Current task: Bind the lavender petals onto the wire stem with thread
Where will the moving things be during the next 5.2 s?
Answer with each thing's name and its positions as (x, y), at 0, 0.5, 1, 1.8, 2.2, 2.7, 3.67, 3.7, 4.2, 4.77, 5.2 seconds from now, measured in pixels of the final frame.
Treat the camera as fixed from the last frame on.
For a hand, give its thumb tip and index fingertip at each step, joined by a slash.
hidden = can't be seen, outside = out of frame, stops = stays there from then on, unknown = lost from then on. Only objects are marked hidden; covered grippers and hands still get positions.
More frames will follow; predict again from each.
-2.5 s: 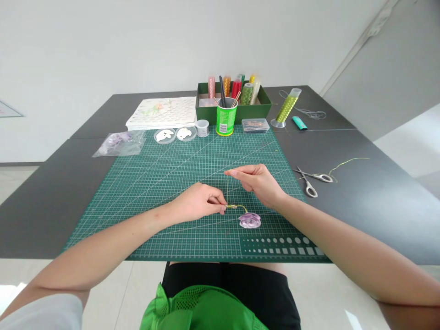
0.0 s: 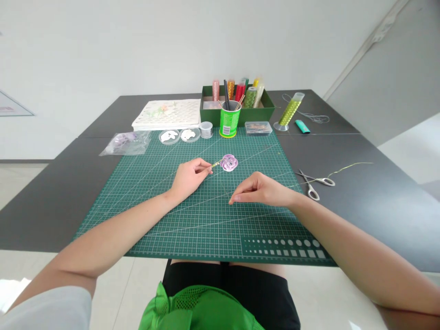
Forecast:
lavender flower on wire stem: (228, 163) (240, 193) (246, 213) (250, 209) (246, 183) (225, 145) (223, 144) (220, 143) (231, 161) (218, 143) (232, 167)
thin green thread: (330, 174) (332, 170) (333, 171) (334, 171) (333, 171) (333, 171) (333, 171) (332, 171) (329, 172) (330, 172) (297, 168)
left hand: (213, 168)/(213, 169) (220, 184)/(222, 184) (227, 195)/(228, 195) (229, 196)/(233, 190) (226, 185)/(233, 180) (218, 171)/(222, 162) (213, 166)/(217, 159) (213, 165)/(216, 159) (212, 169)/(218, 165) (204, 157)/(208, 151) (210, 171)/(217, 167)
right hand: (232, 200)/(229, 204) (243, 184)/(234, 186) (248, 160)/(238, 158) (241, 165)/(234, 165) (240, 169)/(233, 170) (238, 172)/(231, 172) (237, 175)/(235, 178) (236, 176)/(234, 179) (230, 194)/(223, 194) (232, 194)/(229, 196) (234, 205)/(226, 204)

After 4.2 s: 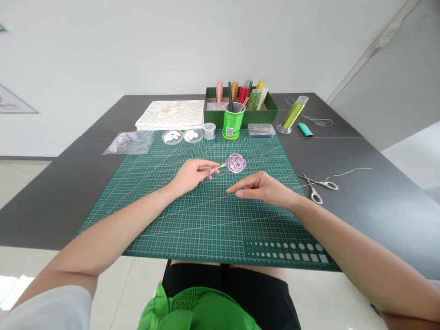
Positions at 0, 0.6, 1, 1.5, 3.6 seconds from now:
lavender flower on wire stem: (234, 163) (222, 145) (235, 169) (247, 198) (247, 181)
thin green thread: (334, 176) (335, 176) (303, 172) (304, 161) (290, 158)
left hand: (215, 171)/(221, 166) (207, 158)/(211, 152) (213, 172)/(220, 168) (222, 191)/(231, 193) (227, 182)/(230, 176)
right hand: (233, 195)/(226, 195) (235, 196)/(232, 197) (238, 207)/(230, 206) (252, 188)/(236, 188) (248, 164)/(233, 176)

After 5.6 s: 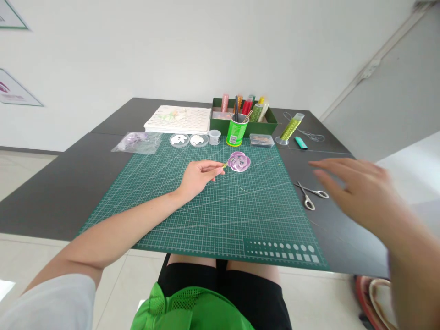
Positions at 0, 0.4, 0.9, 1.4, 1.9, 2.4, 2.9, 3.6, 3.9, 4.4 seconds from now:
lavender flower on wire stem: (237, 162) (237, 164) (233, 157) (234, 163) (238, 175) (246, 202) (249, 208) (242, 176) (230, 155) (228, 154)
thin green thread: (242, 188) (225, 173) (225, 171) (226, 171) (231, 176) (239, 180) (240, 180) (231, 173) (228, 170) (225, 171)
left hand: (223, 170)/(226, 167) (223, 170)/(224, 167) (221, 168)/(223, 165) (220, 169)/(219, 170) (221, 176)/(222, 177) (229, 190)/(231, 190) (231, 194)/(234, 194) (227, 175)/(228, 173) (219, 164)/(220, 163) (217, 163)/(217, 161)

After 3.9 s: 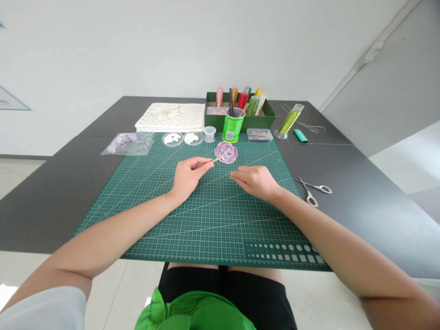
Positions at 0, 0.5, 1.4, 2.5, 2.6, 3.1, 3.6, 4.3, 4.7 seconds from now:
lavender flower on wire stem: (225, 153) (223, 151) (231, 166) (244, 201) (244, 203) (247, 206) (248, 197) (220, 147) (218, 145)
thin green thread: (224, 169) (221, 170) (221, 174) (232, 179) (233, 179) (235, 178) (233, 178) (220, 168) (217, 165)
left hand: (214, 163)/(214, 161) (211, 162)/(212, 159) (213, 166)/(214, 166) (224, 188)/(225, 188) (225, 189)/(226, 189) (228, 191)/(229, 191) (226, 184)/(228, 182) (207, 158)/(208, 156) (207, 157)/(208, 156)
right hand: (233, 176)/(235, 181) (231, 181)/(233, 186) (233, 186)/(227, 188) (240, 172)/(235, 174) (240, 169)/(237, 171) (239, 165)/(239, 168) (235, 172)/(234, 176) (229, 180)/(231, 185) (227, 181)/(223, 175)

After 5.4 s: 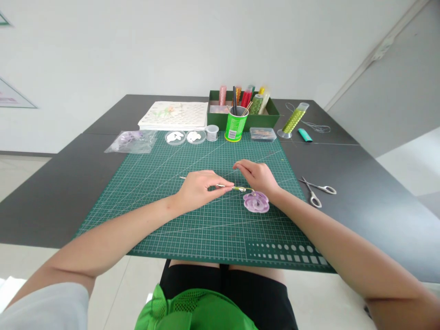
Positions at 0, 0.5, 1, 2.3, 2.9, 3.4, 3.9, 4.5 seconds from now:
lavender flower on wire stem: (254, 202) (257, 215) (255, 206) (230, 154) (235, 168) (241, 189) (247, 202) (251, 193)
thin green thread: (236, 179) (240, 181) (238, 174) (219, 173) (221, 182) (228, 179) (230, 179) (233, 174)
left hand: (231, 188)/(234, 187) (234, 198)/(236, 198) (232, 189)/(235, 189) (214, 162)/(215, 161) (216, 169)/(217, 170) (222, 182)/(222, 184) (226, 190)/(228, 191) (228, 182)/(230, 181)
right hand: (239, 166)/(233, 170) (244, 165)/(236, 164) (245, 162)/(239, 162) (231, 190)/(231, 195) (224, 198)/(223, 195) (234, 174)/(229, 181) (241, 159)/(234, 173) (239, 160)/(231, 168)

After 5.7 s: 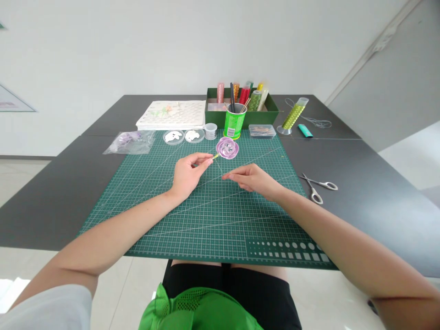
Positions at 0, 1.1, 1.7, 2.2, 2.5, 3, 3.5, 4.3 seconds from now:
lavender flower on wire stem: (226, 148) (213, 136) (212, 135) (231, 161) (234, 170) (247, 201) (252, 203) (252, 198)
thin green thread: (219, 167) (214, 151) (213, 167) (222, 172) (226, 172) (233, 175) (235, 172) (236, 170)
left hand: (212, 160)/(213, 157) (201, 150)/(205, 144) (201, 150)/(205, 146) (212, 164)/(214, 164) (216, 169)/(217, 171) (226, 187)/(227, 189) (230, 189)/(232, 189) (230, 188)/(231, 188)
right hand: (227, 176)/(221, 180) (228, 175)/(220, 157) (228, 186)/(220, 186) (232, 180)/(228, 186) (238, 172)/(231, 178) (246, 159)/(233, 162) (244, 154)/(235, 158) (244, 156)/(237, 155)

